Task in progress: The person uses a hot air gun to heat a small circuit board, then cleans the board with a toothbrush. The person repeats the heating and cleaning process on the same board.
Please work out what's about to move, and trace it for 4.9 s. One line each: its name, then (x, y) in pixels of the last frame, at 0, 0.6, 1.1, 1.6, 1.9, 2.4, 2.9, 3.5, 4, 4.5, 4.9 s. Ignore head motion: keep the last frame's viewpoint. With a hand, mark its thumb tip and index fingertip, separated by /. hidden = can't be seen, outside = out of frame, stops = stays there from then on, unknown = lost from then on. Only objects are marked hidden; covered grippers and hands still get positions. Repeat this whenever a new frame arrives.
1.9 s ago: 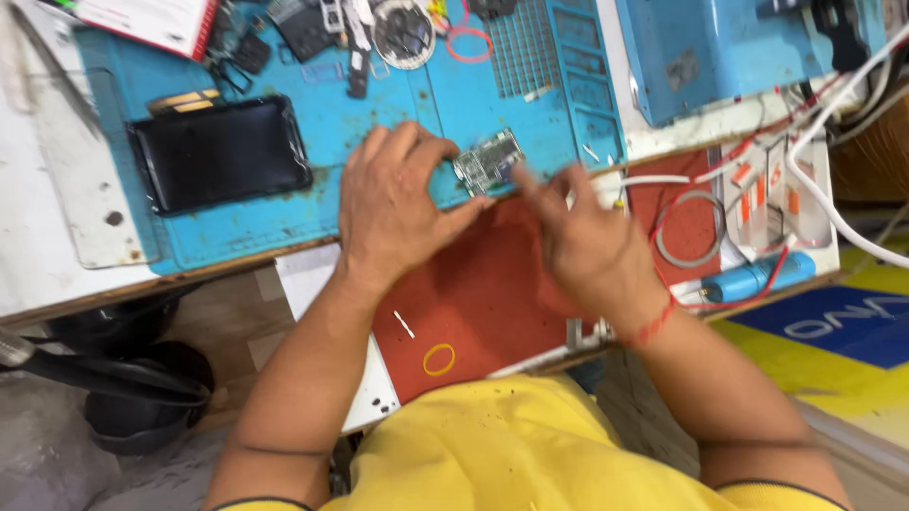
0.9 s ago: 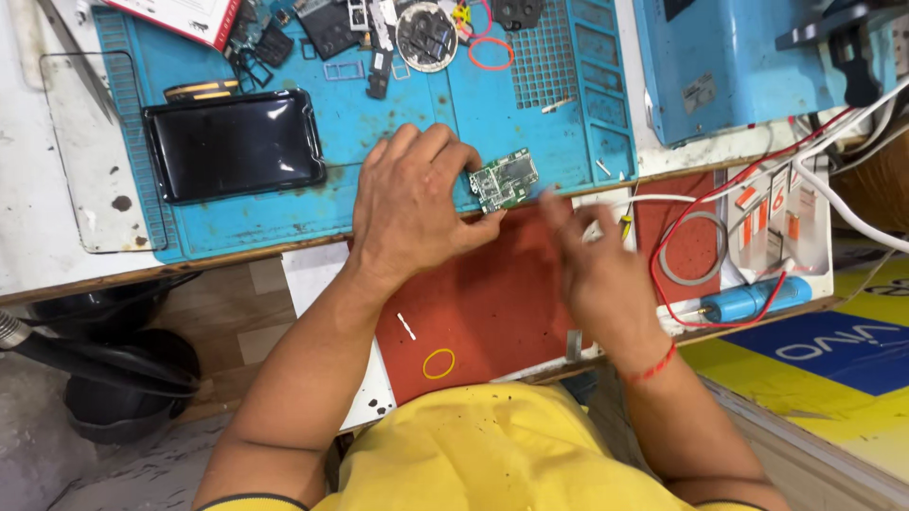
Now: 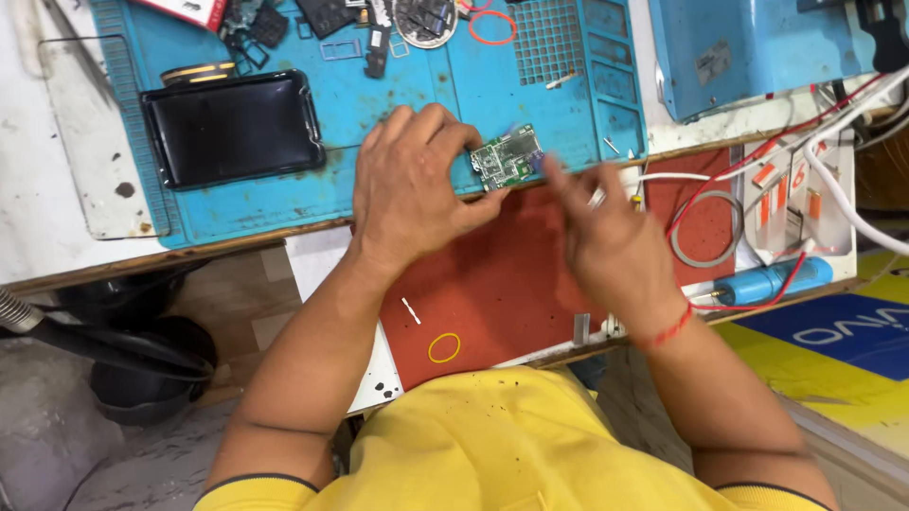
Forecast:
small green circuit board: (507, 158) (503, 150) (494, 146) (494, 146) (494, 146) (494, 151) (493, 156) (489, 142) (486, 147) stops
purple and teal toothbrush: (571, 192) (559, 212) (544, 271) (515, 273) (547, 270) (586, 264) stops
black hot air gun with hose: hidden hidden outside outside outside (432, 156) (362, 26) (372, 55) (373, 75) (364, 67) (399, 80)
left hand: (499, 199)/(473, 152) (490, 193)/(467, 145) (428, 219)/(374, 154) outside outside (473, 192)/(440, 151) outside/(436, 33) (432, 24)/(440, 56) (435, 31)/(447, 55) (440, 26)/(445, 50) (474, 39)/(464, 67)
right hand: (566, 211)/(544, 164) (564, 235)/(553, 193) (559, 301)/(557, 286) (503, 318)/(500, 297) (524, 293)/(524, 264) (462, 213)/(487, 124) (533, 177)/(516, 115) (540, 145)/(519, 103) (534, 144)/(523, 100) stops

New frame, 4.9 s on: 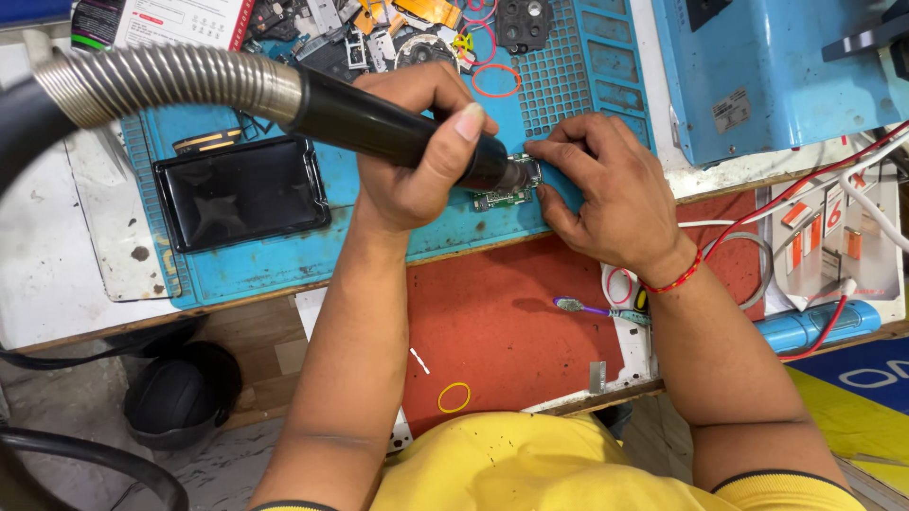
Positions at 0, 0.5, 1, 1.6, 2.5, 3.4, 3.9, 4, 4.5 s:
small green circuit board: (506, 185) (503, 186) (504, 184) (501, 182) (485, 187) (500, 193) stops
black hot air gun with hose: (405, 138) (401, 140) (402, 131) (399, 138) (394, 137) (385, 132) (401, 136) (393, 129) (396, 130)
left hand: (474, 114)/(468, 133) (468, 110)/(462, 126) (470, 101)/(464, 121) (474, 109)/(467, 126) (480, 114)/(473, 126) (464, 93)/(456, 116) (478, 107)/(468, 122) (474, 102)/(472, 117) (470, 111)/(478, 112)

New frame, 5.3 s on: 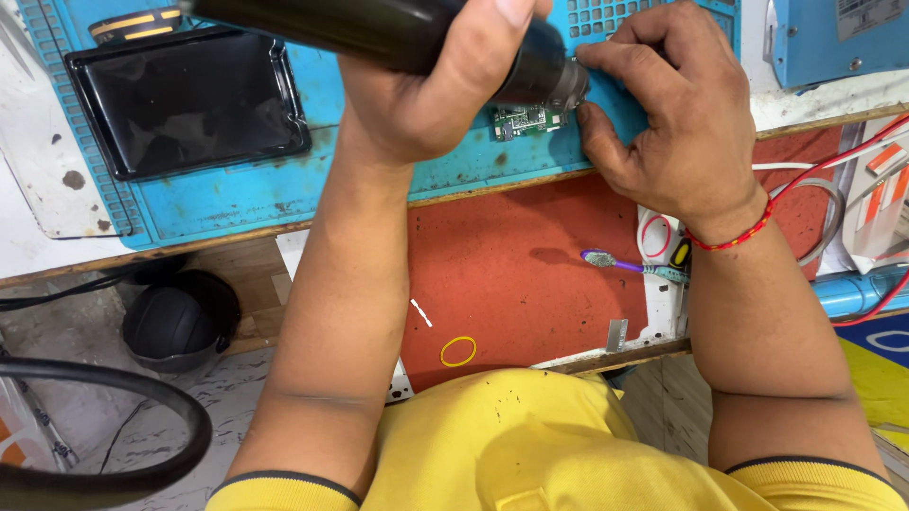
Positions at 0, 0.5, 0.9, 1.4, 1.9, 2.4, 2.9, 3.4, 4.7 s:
small green circuit board: (534, 108) (543, 103) (543, 105) (543, 102) (546, 105) (545, 105) (545, 101) (544, 108) (560, 94)
black hot air gun with hose: (405, 31) (410, 24) (404, 19) (414, 16) (407, 14) (407, 6) (422, 17) (424, 22) (398, 16)
left hand: outside outside outside outside outside outside outside/(536, 6) outside/(545, 3) outside/(518, 3)
right hand: (600, 112)/(600, 65) (610, 111)/(598, 58) (606, 111)/(596, 59) (608, 111)/(597, 59) (610, 111)/(600, 58) (602, 117)/(588, 54) (604, 107)/(600, 56) (604, 107)/(600, 56) (589, 127)/(600, 55)

